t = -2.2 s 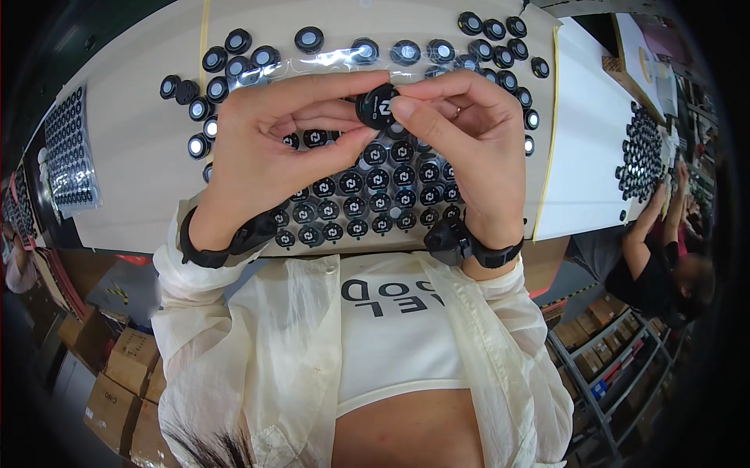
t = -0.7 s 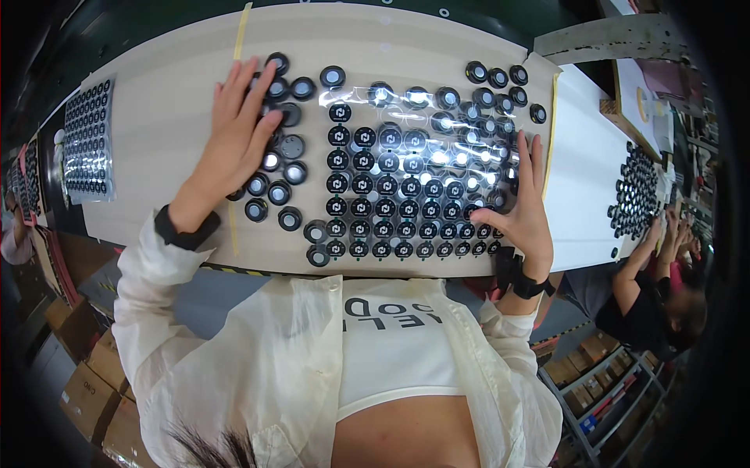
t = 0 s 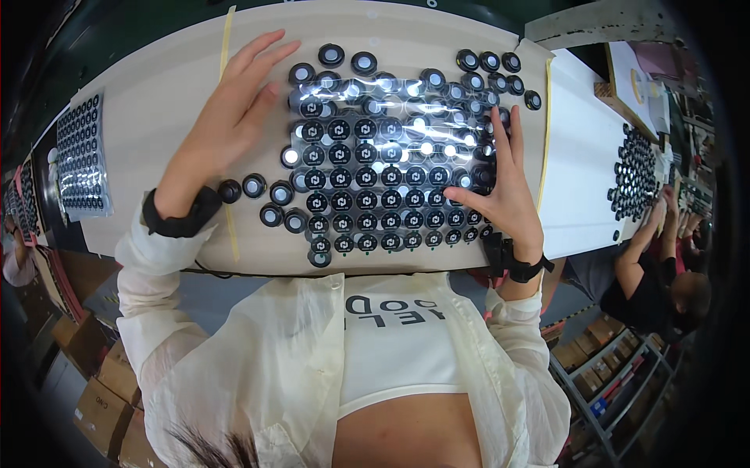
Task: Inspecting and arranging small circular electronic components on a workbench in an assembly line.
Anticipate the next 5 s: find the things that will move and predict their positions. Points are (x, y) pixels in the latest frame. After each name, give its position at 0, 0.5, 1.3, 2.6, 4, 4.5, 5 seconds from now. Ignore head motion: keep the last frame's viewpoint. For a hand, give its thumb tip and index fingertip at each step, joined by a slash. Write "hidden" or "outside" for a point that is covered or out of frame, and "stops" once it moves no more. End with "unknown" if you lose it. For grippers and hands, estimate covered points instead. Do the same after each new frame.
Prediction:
clear sheet of round logo stickers: (393, 171) (381, 165) (443, 173) (394, 158) stops
round black component: hidden hidden hidden (250, 78) (251, 81) (326, 98) (376, 108)
round black logo sticker: hidden hidden hidden hidden (384, 127) (393, 120) (393, 114)
round black component with dark face: (283, 125) (286, 106) (286, 106) (286, 106) (286, 106) hidden hidden
left hand: (280, 83)/(300, 48) (350, 56)/(382, 21) (424, 68)/(463, 74) (383, 169)/(402, 95) (250, 91)/(265, 49) (307, 116)/(320, 72) (359, 129)/(373, 79)
right hand: (445, 196)/(496, 108) (446, 161)/(464, 101) (523, 182)/(543, 144) (431, 119)/(426, 109) (393, 136)/(400, 116) (406, 123)/(410, 109) (413, 121)/(416, 109)

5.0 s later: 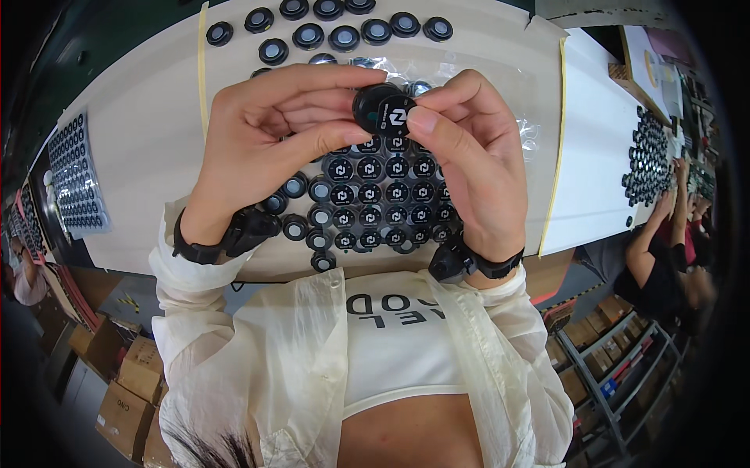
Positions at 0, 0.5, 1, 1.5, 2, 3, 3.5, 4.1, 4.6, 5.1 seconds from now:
round black logo sticker: (396, 116) (389, 113) (382, 104) (380, 97) (385, 105) (378, 110) (376, 104) hidden hidden hidden
right hand: (421, 124)/(424, 108) (408, 119)/(411, 104) (397, 110)/(403, 98) (394, 102)/(396, 93) (401, 114)/(409, 93) (401, 117)/(405, 98) (391, 113)/(398, 101) (471, 120)/(470, 90) (473, 158)/(474, 120) (460, 164)/(462, 139)

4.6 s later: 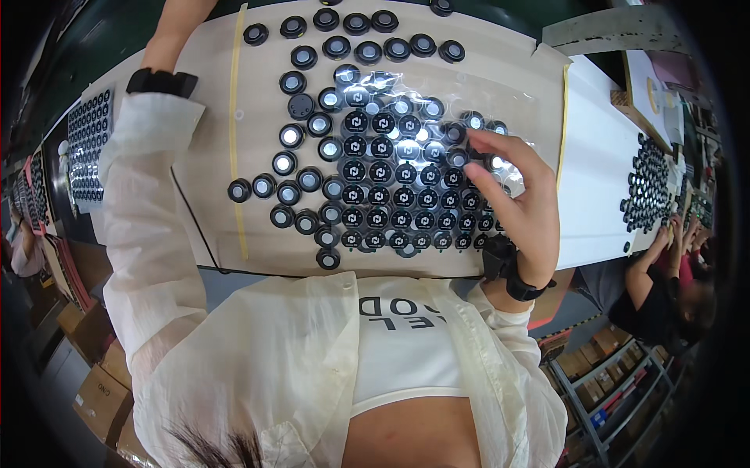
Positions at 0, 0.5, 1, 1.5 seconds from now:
left hand: outside (331, 3)/outside (378, 149)/(422, 135) (380, 154)/(423, 134)
right hand: (477, 169)/(480, 134) (466, 175)/(468, 152) (446, 152)/(446, 138) (447, 156)/(446, 144)

